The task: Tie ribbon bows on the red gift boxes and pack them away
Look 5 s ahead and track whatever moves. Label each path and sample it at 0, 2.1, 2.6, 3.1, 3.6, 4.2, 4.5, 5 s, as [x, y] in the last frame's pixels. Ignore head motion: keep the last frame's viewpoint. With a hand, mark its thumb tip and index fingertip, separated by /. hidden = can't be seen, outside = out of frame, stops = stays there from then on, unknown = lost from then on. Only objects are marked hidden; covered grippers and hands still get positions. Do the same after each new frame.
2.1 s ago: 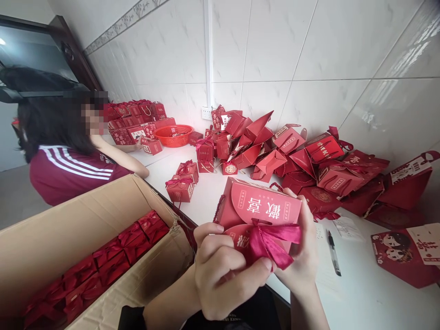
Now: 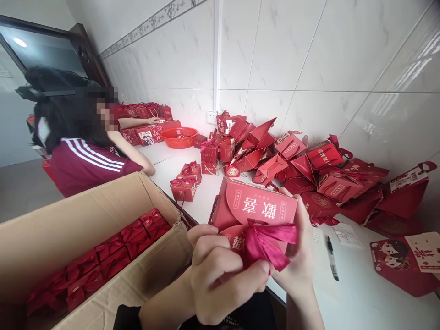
red gift box with magenta bow: [253, 222] [298, 220] [282, 220] [266, 217] [201, 193] [113, 208] [107, 217] [150, 202]
left hand: [255, 252]/[264, 265] [300, 244]/[318, 260] unknown
right hand: [250, 242]/[298, 196] [292, 239]/[348, 201] [279, 238]/[328, 198] [262, 237]/[308, 193] [236, 178]/[229, 175] [229, 248]/[234, 233] [198, 245]/[200, 216] [102, 307]/[106, 260]

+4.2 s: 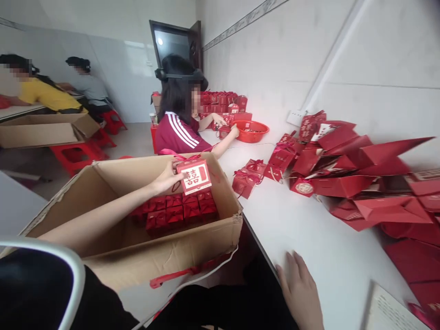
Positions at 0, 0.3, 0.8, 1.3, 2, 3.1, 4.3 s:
red gift box with magenta bow: [194, 174] [189, 179] [228, 183] [237, 199] [254, 214] [242, 200] [220, 170]
left hand: [189, 171]/[184, 164] [176, 174]/[186, 179] [211, 174]/[223, 183] [221, 218]/[229, 176] [228, 242]/[237, 178] [230, 196]/[227, 158] [198, 154]/[214, 168]
right hand: [278, 267]/[286, 254] [258, 247]/[270, 220] [195, 256]/[199, 219] [308, 259]/[283, 264] [264, 235]/[261, 234] [299, 273]/[328, 214] [191, 231]/[196, 196]

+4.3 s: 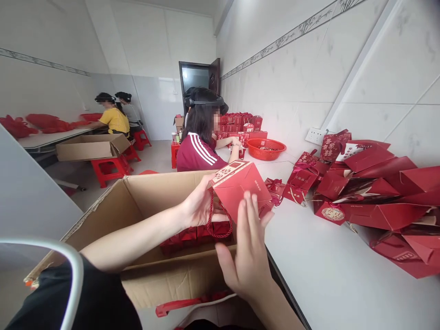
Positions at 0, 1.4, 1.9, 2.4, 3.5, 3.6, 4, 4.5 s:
red gift box with magenta bow: [241, 191] hidden [160, 232] hidden hidden hidden hidden hidden

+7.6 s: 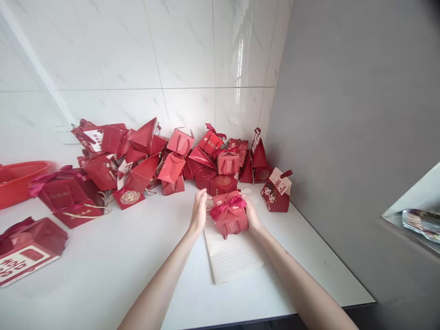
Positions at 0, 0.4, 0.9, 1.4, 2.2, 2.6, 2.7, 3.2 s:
red tapered gift box with gold top strip: [143, 172] [143, 172] [143, 172] [143, 172] [126, 168] [156, 201] [157, 202] [150, 195]
left hand: [208, 194]/[208, 191] [217, 212]/[213, 229] [217, 211]/[216, 223] [205, 201]/[206, 209] [133, 175]/[122, 169] [160, 221]/[146, 218] [160, 221]/[143, 217] [185, 173]/[180, 154]
right hand: [239, 194]/[232, 196] [252, 188]/[247, 204] [239, 198]/[241, 203] [243, 193]/[243, 199] [238, 197]/[235, 200] [237, 199]/[232, 202] [236, 199]/[232, 202] [235, 200]/[232, 208]

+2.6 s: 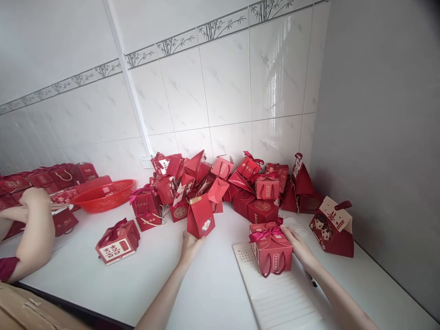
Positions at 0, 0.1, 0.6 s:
left hand: [204, 236]/[193, 230] [204, 236]/[191, 230] [227, 194]/[223, 176]

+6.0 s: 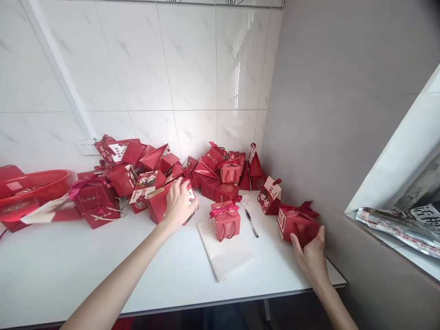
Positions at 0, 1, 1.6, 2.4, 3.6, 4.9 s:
red gift box with bow and white label: [298, 224] [290, 222] stops
red tapered gift box with gold top strip: [161, 204] [161, 204] [164, 205] [230, 181] hidden hidden
red and cream cartoon couple gift box: hidden [271, 265] [271, 192] [275, 193] stops
red and cream cartoon couple gift box: [144, 186] [144, 186] [144, 186] [144, 186] hidden [269, 210]
left hand: [196, 198]/[189, 183] [206, 251]/[209, 226] [163, 215]/[148, 210] [178, 229]/[176, 214] unknown
right hand: [291, 234]/[317, 222] [272, 276]/[278, 262] [251, 189]/[264, 190] [222, 199]/[228, 189] [240, 216]/[242, 209] [266, 215]/[286, 203]

